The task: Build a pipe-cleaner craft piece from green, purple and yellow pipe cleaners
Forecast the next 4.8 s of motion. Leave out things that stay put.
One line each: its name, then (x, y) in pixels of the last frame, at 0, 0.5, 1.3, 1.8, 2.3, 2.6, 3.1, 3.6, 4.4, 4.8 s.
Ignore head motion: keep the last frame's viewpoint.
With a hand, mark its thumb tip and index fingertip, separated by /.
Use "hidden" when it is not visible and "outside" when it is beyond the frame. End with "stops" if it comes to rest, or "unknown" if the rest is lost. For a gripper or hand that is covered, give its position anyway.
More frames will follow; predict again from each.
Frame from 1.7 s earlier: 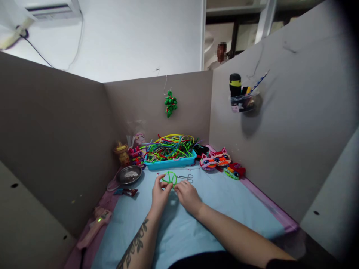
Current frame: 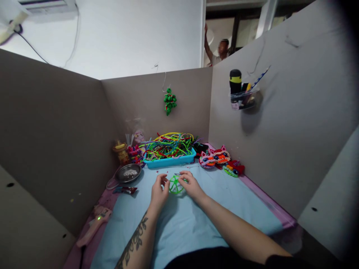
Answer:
green spoked pipe-cleaner ring: (176, 185) (173, 179) (175, 183) stops
left hand: (170, 182)/(168, 176) (174, 185)/(174, 180) (173, 183)/(172, 177) (175, 183)/(175, 180) (174, 183)/(170, 182) (173, 183)/(170, 182) (175, 183)/(172, 181) (177, 185)/(173, 180) (175, 183)/(172, 181) (173, 183)/(170, 180)
right hand: (179, 179)/(179, 182) (178, 180)/(178, 183) (179, 181)/(177, 182) (177, 185)/(175, 186) (176, 186)/(175, 188) (177, 184)/(176, 187) (179, 181)/(178, 184) (178, 182)/(178, 185) (180, 181)/(179, 182) (178, 183)/(175, 184)

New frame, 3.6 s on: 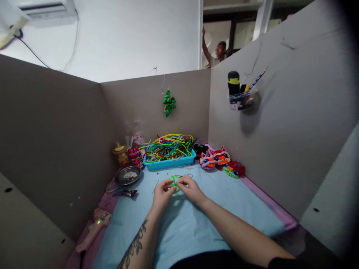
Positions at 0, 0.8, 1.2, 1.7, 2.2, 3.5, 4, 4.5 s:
right hand: (178, 184)/(178, 187) (181, 183)/(180, 184) (179, 185)/(176, 186) (180, 188)/(176, 189) (177, 194)/(173, 184) (177, 186)/(171, 183) (178, 187)/(171, 186) (181, 188)/(174, 190)

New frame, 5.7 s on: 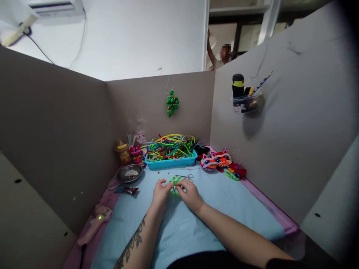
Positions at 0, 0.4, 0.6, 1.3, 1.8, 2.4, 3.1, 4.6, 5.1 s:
green spoked pipe-cleaner ring: (176, 185) (176, 186) (176, 186) (176, 185) (178, 183) (174, 179) (177, 183) (176, 183) (168, 182)
left hand: (174, 182)/(167, 181) (176, 183)/(168, 181) (176, 183)/(168, 182) (174, 186)/(171, 181) (173, 183)/(170, 179) (176, 185)/(170, 175) (170, 183)/(171, 180) (176, 186)/(178, 179) (171, 186)/(172, 179)
right hand: (178, 186)/(176, 188) (177, 185)/(179, 188) (177, 183)/(179, 189) (179, 184)/(179, 187) (181, 179)/(181, 182) (177, 182)/(177, 184) (179, 181)/(176, 181) (176, 185)/(176, 185) (174, 192)/(175, 192)

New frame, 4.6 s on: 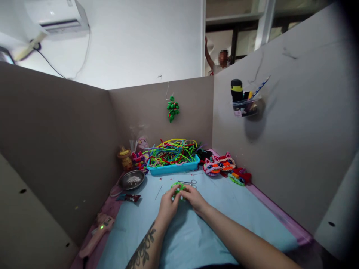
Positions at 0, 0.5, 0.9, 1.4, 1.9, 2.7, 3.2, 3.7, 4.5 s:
green spoked pipe-cleaner ring: (178, 190) (171, 188) (172, 188) (174, 191) (178, 190) (177, 191) (178, 191) (179, 191) (180, 194)
right hand: (179, 191)/(178, 192) (177, 199)/(178, 199) (178, 196)/(181, 196) (181, 191)/(181, 188) (182, 188)/(182, 190) (182, 190)/(183, 192) (183, 188)/(184, 185) (183, 190)/(183, 191) (183, 191)/(182, 193)

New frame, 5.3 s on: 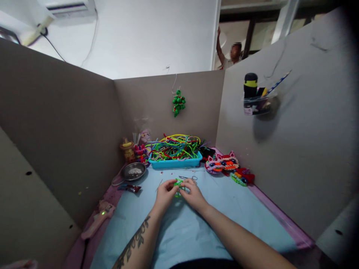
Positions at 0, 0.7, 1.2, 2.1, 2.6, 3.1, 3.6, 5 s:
right hand: (181, 189)/(179, 188) (181, 188)/(182, 186) (182, 188)/(181, 188) (184, 185)/(182, 188) (182, 185)/(182, 189) (182, 186)/(182, 187) (181, 190)/(179, 194) (185, 182)/(184, 184)

